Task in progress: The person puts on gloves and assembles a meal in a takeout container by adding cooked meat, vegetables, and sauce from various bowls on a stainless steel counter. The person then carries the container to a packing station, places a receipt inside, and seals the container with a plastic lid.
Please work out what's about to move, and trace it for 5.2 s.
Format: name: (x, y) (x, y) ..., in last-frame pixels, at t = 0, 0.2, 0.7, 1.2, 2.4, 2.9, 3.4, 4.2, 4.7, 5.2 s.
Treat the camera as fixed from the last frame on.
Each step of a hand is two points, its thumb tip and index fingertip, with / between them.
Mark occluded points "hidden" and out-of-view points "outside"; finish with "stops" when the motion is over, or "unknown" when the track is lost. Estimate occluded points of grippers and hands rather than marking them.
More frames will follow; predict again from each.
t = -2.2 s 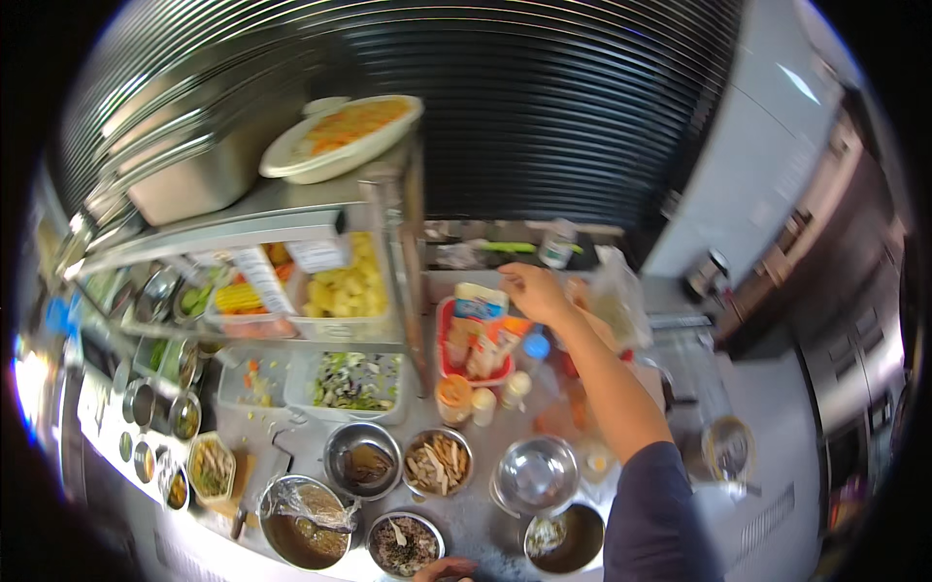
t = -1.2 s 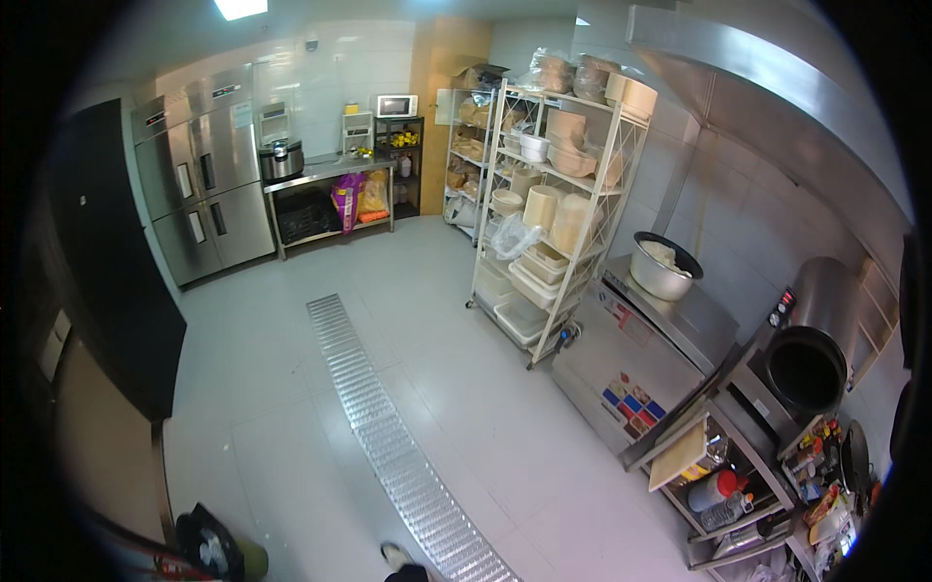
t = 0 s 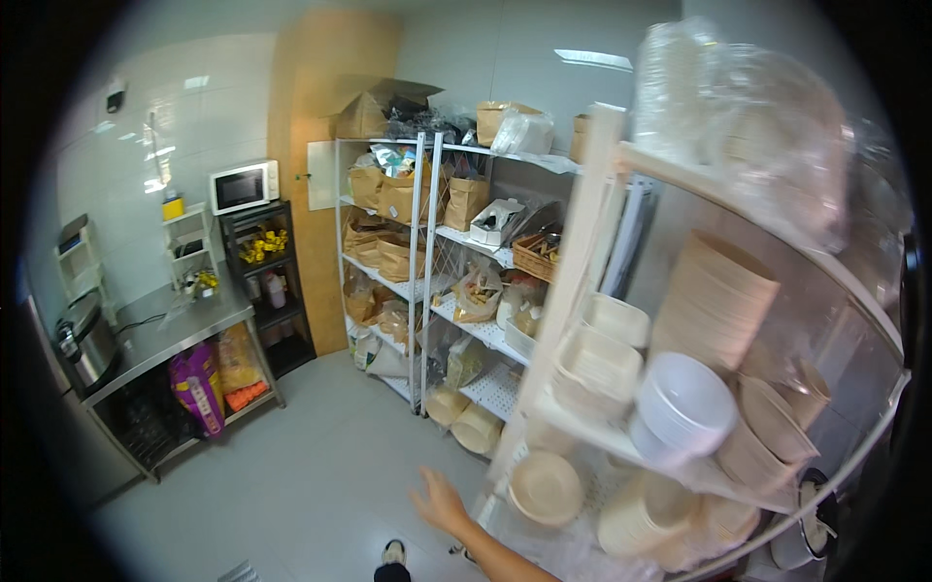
left hand: outside (364, 461)/(358, 457) (425, 289)/(428, 282) (479, 243)/(483, 231) (451, 556)/(450, 555) outside unknown
right hand: (412, 492)/(424, 470) (423, 306)/(430, 300) (500, 242)/(506, 241) (505, 223)/(508, 226) outside/(414, 577) outside unknown

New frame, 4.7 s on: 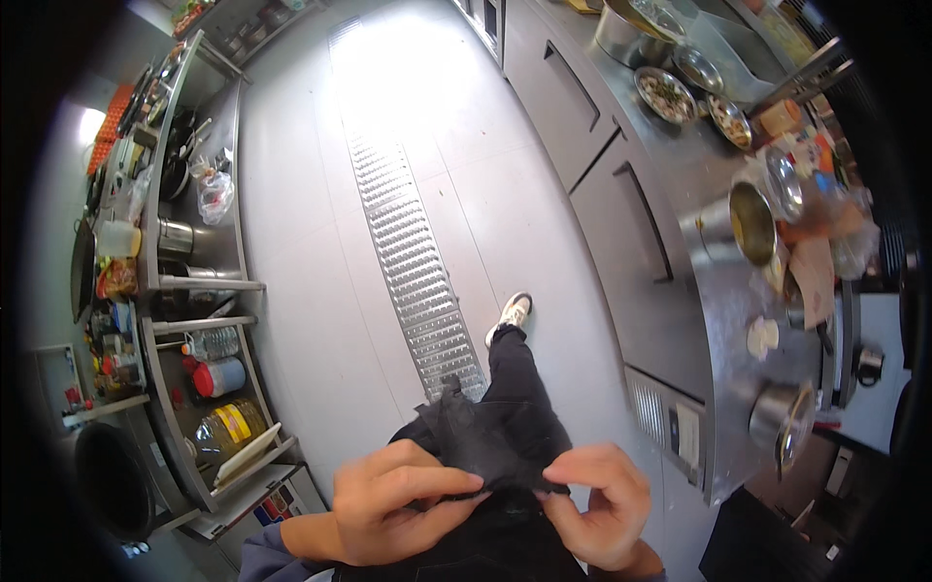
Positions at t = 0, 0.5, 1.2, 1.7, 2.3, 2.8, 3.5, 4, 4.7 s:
left hand: (479, 499)/(469, 483) outside (484, 21)/(481, 9) (457, 2)/(459, 14) (447, 52)/(442, 52) (456, 23)/(445, 22) (498, 5)/outside outside outside
right hand: (532, 491)/(548, 471) outside (486, 2)/(481, 10) (457, 35)/(456, 37) (434, 41)/(433, 51) (428, 46)/(428, 56) outside outside outside

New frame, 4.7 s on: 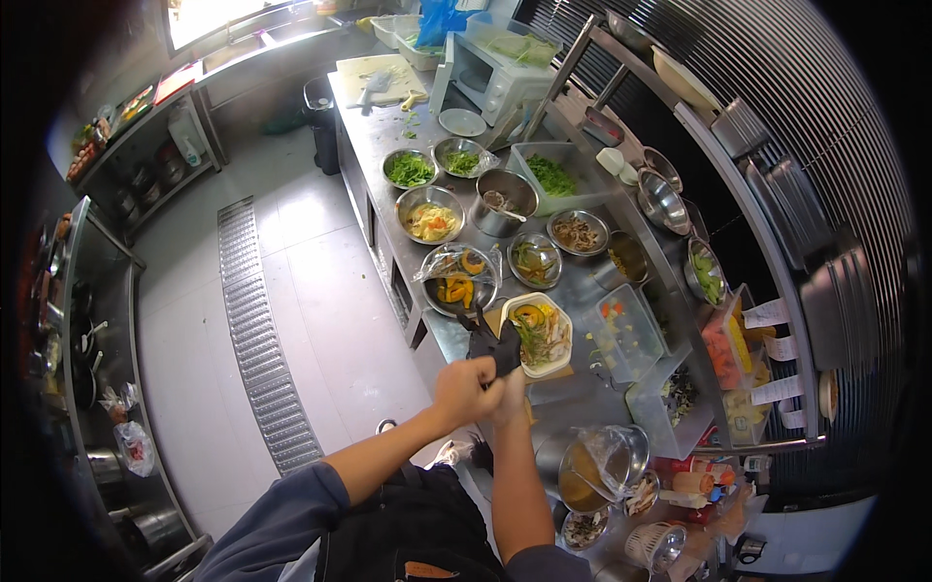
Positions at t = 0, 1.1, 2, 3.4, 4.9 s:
left hand: (493, 378)/(477, 381) (575, 374)/(580, 347) (606, 439)/(605, 427) (654, 400)/(658, 396) (590, 466)/(584, 452)
right hand: (505, 344)/(482, 335) (644, 333)/(641, 307) (641, 402)/(664, 379) (666, 328)/(672, 312) (705, 399)/(687, 355)

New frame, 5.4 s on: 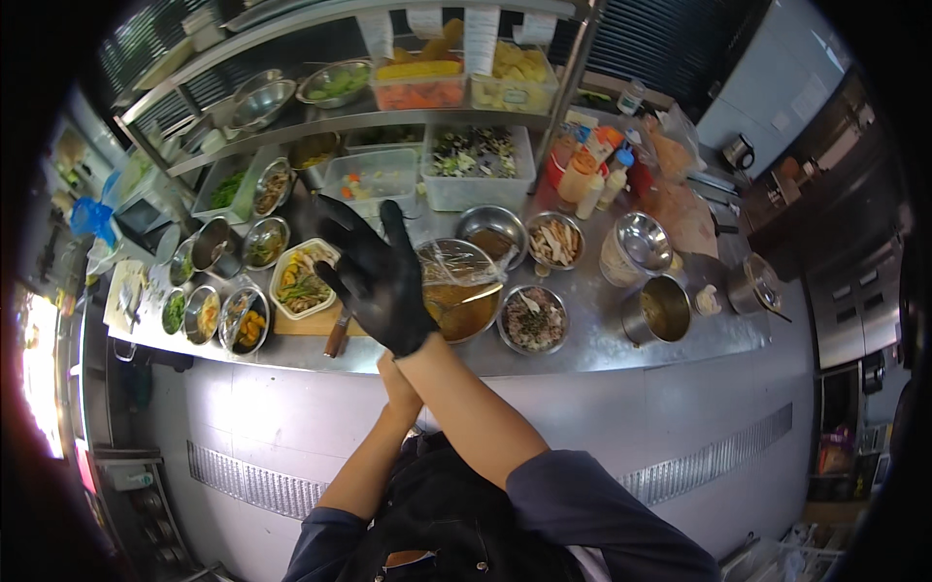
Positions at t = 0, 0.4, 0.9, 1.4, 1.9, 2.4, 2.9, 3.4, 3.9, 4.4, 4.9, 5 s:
white plastic rice mold: (215, 140) (215, 140) (215, 140) (215, 140) (215, 140) (230, 145) (237, 135) (205, 155) (386, 389) (480, 338) (475, 330) (475, 330)
large steel pot of sauce with plastic wrap: (454, 290) (454, 290) (454, 290) (454, 290) (454, 290) (454, 290) (454, 290) (454, 290) (442, 291) (419, 273) stops
left hand: (431, 353)/(422, 345) (537, 436)/(537, 431) (540, 382)/(548, 382) (578, 310)/(580, 319) (268, 169)/(261, 162) (228, 164)/(224, 137) (243, 149)/(242, 121) (205, 165)/(205, 142) (388, 414)/(393, 382) (478, 357)/(471, 327) (515, 355)/(518, 358) (518, 353)/(521, 356)
right hand: (405, 205)/(328, 201) (595, 327)/(578, 309) (630, 303)/(580, 288) (591, 283)/(551, 265) (597, 245)/(585, 231) (570, 275)/(572, 261) (539, 291)/(543, 279) (554, 359)/(580, 350) (471, 345)/(463, 341) (559, 342)/(574, 331) (522, 339)/(520, 302) (523, 340)/(522, 304)

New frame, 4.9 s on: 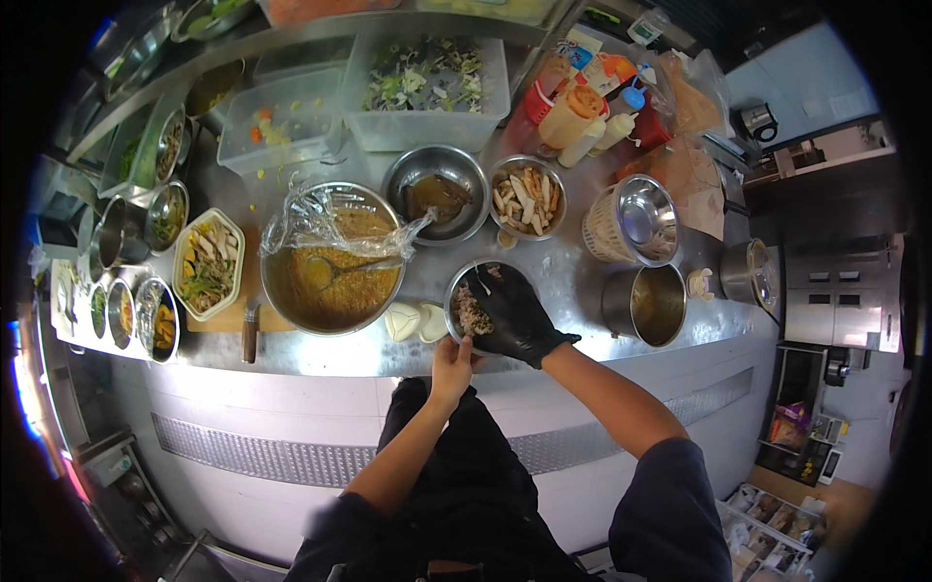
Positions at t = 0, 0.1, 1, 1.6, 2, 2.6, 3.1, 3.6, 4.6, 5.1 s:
steel bowl of mixed rice: (485, 303) (491, 303) (486, 295) (482, 298) (492, 292) (499, 296) (500, 296) (493, 294) (502, 299) (506, 303)
left hand: (468, 338)/(472, 338) (471, 336)/(475, 336) (471, 330)/(470, 338) (466, 324)/(464, 333) (476, 320)/(472, 324) (503, 347)/(487, 347) (499, 347)/(483, 345) (479, 339)/(471, 345) stops
right hand: (477, 327)/(476, 281) (478, 326)/(478, 282) (481, 319)/(477, 278) (495, 297)/(486, 270) (488, 320)/(484, 274) (510, 322)/(505, 276) (486, 324)/(483, 299) (490, 306)/(480, 287) (497, 315)/(485, 295) (484, 331)/(482, 311)

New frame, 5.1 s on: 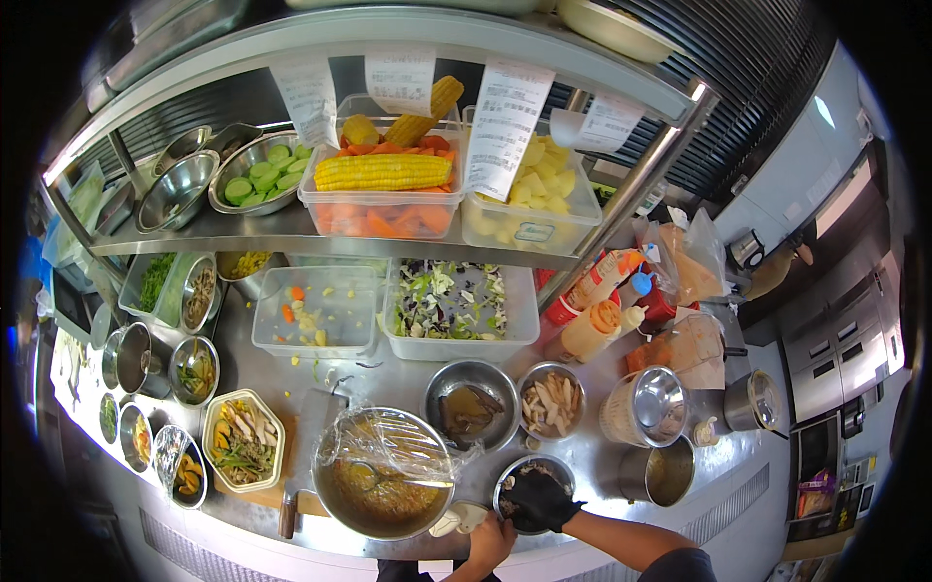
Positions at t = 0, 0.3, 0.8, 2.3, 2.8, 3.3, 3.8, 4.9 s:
steel bowl of mixed rice: (533, 493) (524, 490) (529, 489) (546, 491) (544, 487) (532, 480) (533, 482) (534, 473)
left hand: (512, 522)/(501, 523) (502, 518)/(497, 523) (502, 515)/(498, 521) (526, 516)/(519, 522) (528, 517)/(515, 521) (511, 509)/(499, 509) (509, 507)/(500, 506) (513, 499)/(504, 498)
right hand: (512, 515)/(509, 497) (526, 506)/(518, 492) (518, 491)/(511, 480) (533, 486)/(529, 478) (536, 509)/(546, 470) (542, 483)/(541, 469) (515, 497)/(521, 477) (539, 478)/(527, 471)

